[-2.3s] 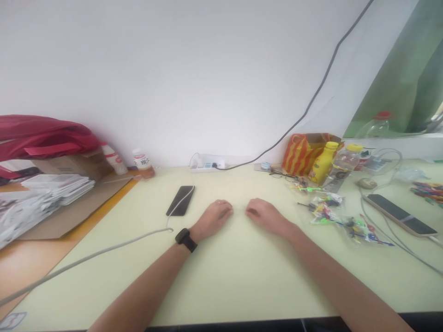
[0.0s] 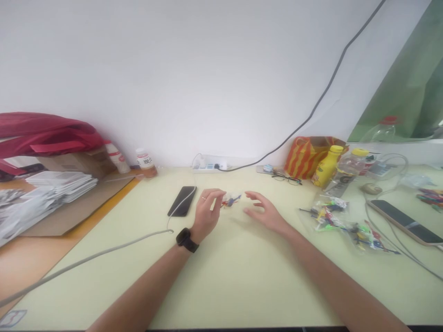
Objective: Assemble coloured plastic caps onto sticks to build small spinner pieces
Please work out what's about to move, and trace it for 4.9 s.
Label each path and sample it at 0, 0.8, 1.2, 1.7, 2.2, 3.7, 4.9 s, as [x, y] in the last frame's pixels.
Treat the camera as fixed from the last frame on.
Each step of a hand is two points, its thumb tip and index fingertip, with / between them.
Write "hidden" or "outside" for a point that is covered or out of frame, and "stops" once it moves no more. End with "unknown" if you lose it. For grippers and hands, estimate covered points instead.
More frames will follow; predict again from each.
small clear plastic bag: [232, 199] [253, 178] [304, 192] stops
red plastic cap: hidden hidden [233, 211] [225, 199] [220, 195] [214, 194] [214, 194]
green plastic cap: hidden [240, 202] [240, 202] [240, 202] [240, 202] [230, 193] [227, 202]
green plastic stick: hidden [240, 198] [240, 198] [240, 198] hidden [230, 187] [237, 187]
left hand: [221, 197]/[226, 195] [235, 208]/[234, 197] [238, 213]/[240, 213] [229, 203]/[231, 198] [225, 198]/[219, 190] [223, 199]/[224, 191] [227, 205]/[227, 203]
right hand: [246, 210]/[245, 195] [260, 190]/[259, 191] [298, 188]/[303, 181] [265, 195]/[261, 187] [233, 197]/[230, 196] [235, 198]/[234, 198] [237, 195]/[233, 191]

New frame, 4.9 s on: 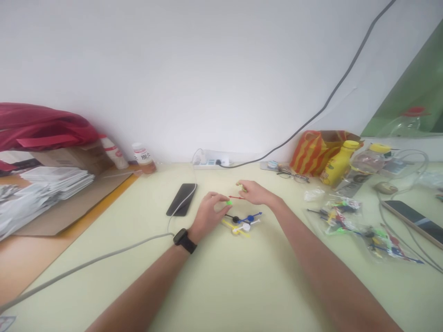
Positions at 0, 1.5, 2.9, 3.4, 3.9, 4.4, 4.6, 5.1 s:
green plastic cap: [229, 203] [223, 196] stops
black plastic cap: [235, 219] [228, 191] [214, 201] [214, 201] [214, 201] [214, 201] [214, 201] hidden
blue plastic cap: [251, 219] [251, 219] [238, 199] [226, 203] [221, 202] stops
white plastic cap: [246, 227] [246, 227] [246, 227] [246, 227] [246, 227] [245, 216] [229, 199] [228, 194]
black plastic stick: [230, 216] [228, 184] [235, 191] stops
blue plastic stick: [257, 215] [257, 215] [242, 203] [234, 190] [243, 189] stops
left hand: [229, 206]/[229, 203] [225, 197]/[228, 189] [222, 197]/[223, 190] [228, 205]/[227, 207] [220, 204]/[222, 196] [215, 203]/[219, 194] [222, 199]/[223, 190] [223, 204]/[223, 203]
right hand: [240, 194]/[236, 189] [230, 192]/[230, 189] [240, 204]/[238, 202] [236, 193]/[231, 194] [245, 218]/[242, 214] [248, 219]/[246, 216] [237, 203]/[236, 199] [233, 194]/[228, 194]

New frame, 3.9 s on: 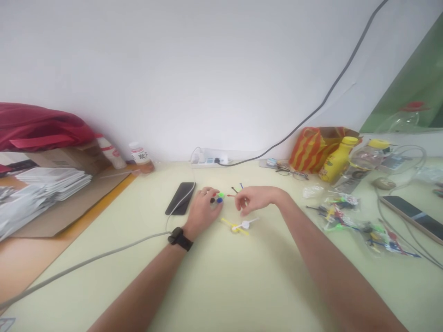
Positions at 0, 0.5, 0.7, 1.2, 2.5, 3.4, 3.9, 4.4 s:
white plastic cap: [246, 224] [244, 214] [228, 198] [226, 192] hidden [214, 204] hidden hidden
yellow plastic cap: [235, 229] [235, 229] [235, 229] [235, 229] [227, 205] [224, 193] [224, 208] [222, 208]
left hand: [219, 202]/[221, 195] [213, 202]/[218, 192] [220, 197]/[222, 189] [222, 202]/[222, 202] [216, 203]/[220, 191] [224, 199]/[225, 198] [228, 211]/[229, 204] [224, 206]/[226, 192]
right hand: [243, 216]/[241, 212] [247, 217]/[245, 213] [236, 201]/[234, 197] [232, 192]/[227, 192] [233, 212]/[226, 213] [226, 194]/[225, 194] [233, 200]/[231, 192] [237, 198]/[236, 197]

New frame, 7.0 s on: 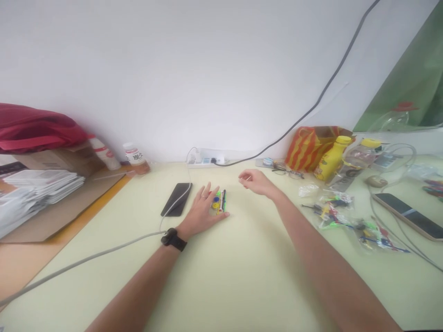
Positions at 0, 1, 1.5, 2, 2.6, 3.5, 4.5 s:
clear plastic bag: [327, 216] [274, 217] [269, 197] [276, 182] [294, 182] [320, 183] [320, 183]
yellow plastic cap: hidden hidden [275, 191] [251, 206] [254, 195] [239, 175] [237, 193]
black plastic cap: hidden hidden [267, 190] [254, 201] [260, 209] stops
red plastic cap: hidden hidden [284, 191] [260, 208] [264, 216] stops
yellow plastic stick: hidden hidden hidden hidden hidden [239, 181] [251, 192]
black plastic stick: hidden hidden [258, 191] hidden hidden [254, 206] [254, 206]
left hand: [228, 215]/[220, 188] [269, 225]/[262, 205] [261, 204]/[251, 195] [264, 211]/[255, 195] [252, 198]/[257, 193] [240, 173]/[238, 172] [239, 199]/[238, 196]
right hand: [241, 181]/[240, 180] [282, 206]/[279, 204] [284, 180]/[279, 174] [296, 155]/[292, 156] [281, 175]/[275, 174] [236, 174]/[237, 175] [252, 199]/[254, 195]

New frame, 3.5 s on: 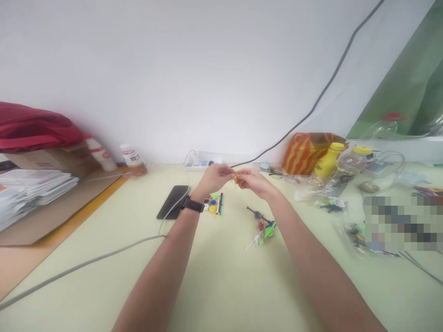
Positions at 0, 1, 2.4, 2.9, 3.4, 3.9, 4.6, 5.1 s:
yellow plastic cap: [236, 179] [234, 196] [230, 199] stops
black plastic cap: [258, 215] [258, 215] [232, 184] [236, 197] stops
red plastic cap: [261, 224] [261, 224] [261, 224] [261, 224] [247, 192] [235, 192] [230, 207] [230, 204]
blue plastic cap: [271, 225] [271, 225] [271, 225] [271, 225] [271, 225] [271, 225] [273, 220] [262, 190]
yellow plastic stick: [236, 184] [248, 196] hidden hidden hidden hidden [244, 197] [244, 197]
black plastic stick: [251, 210] [251, 210] [240, 181] [248, 190] [256, 195] stops
red plastic stick: [255, 209] [255, 209] [255, 209] [255, 209] [250, 200] [241, 184] [248, 199] [248, 199]
blue plastic stick: [278, 221] [278, 221] [278, 221] [278, 221] [278, 221] [278, 221] [276, 229] [262, 197]
left hand: [237, 177]/[236, 176] [236, 203]/[235, 200] [239, 191]/[236, 191] [238, 202]/[239, 200] [240, 192]/[238, 188] [238, 198]/[234, 197] [230, 213]/[230, 206] [234, 204]/[234, 193]
right hand: [234, 178]/[234, 179] [249, 203]/[251, 199] [243, 185]/[240, 184] [251, 207]/[256, 203] [246, 196]/[245, 195] [243, 188]/[238, 189] [274, 225]/[275, 217] [263, 191]/[265, 190]

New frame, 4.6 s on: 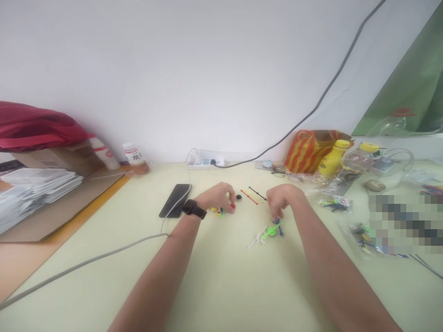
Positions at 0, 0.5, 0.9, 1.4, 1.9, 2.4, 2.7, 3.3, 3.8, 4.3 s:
blue plastic cap: [276, 219] [264, 189] [249, 178] [244, 175] [242, 178] [241, 178] [238, 184] [238, 201] stops
black plastic stick: [257, 193] [257, 193] [257, 193] [257, 193] [257, 193] [257, 193] [257, 193] [252, 197] [252, 203] [252, 204]
blue plastic stick: [280, 229] [265, 196] [252, 189] [246, 183] [247, 181] [244, 186] [246, 175] [250, 189] [251, 202] [251, 203]
left hand: [232, 212]/[232, 205] [236, 202]/[236, 191] [252, 187]/[248, 180] [246, 180]/[243, 175] [245, 183]/[243, 181] [246, 184]/[244, 181] [242, 190]/[240, 189] [240, 207]/[243, 200] [233, 207]/[234, 194] [219, 192]/[218, 187]
right hand: [277, 224]/[278, 216] [265, 190]/[268, 188] [245, 181]/[249, 181] [245, 177]/[242, 173] [245, 179]/[241, 178] [244, 182]/[240, 177] [245, 184]/[241, 185] [245, 195]/[251, 189] [244, 199]/[244, 195] [239, 195]/[238, 192]

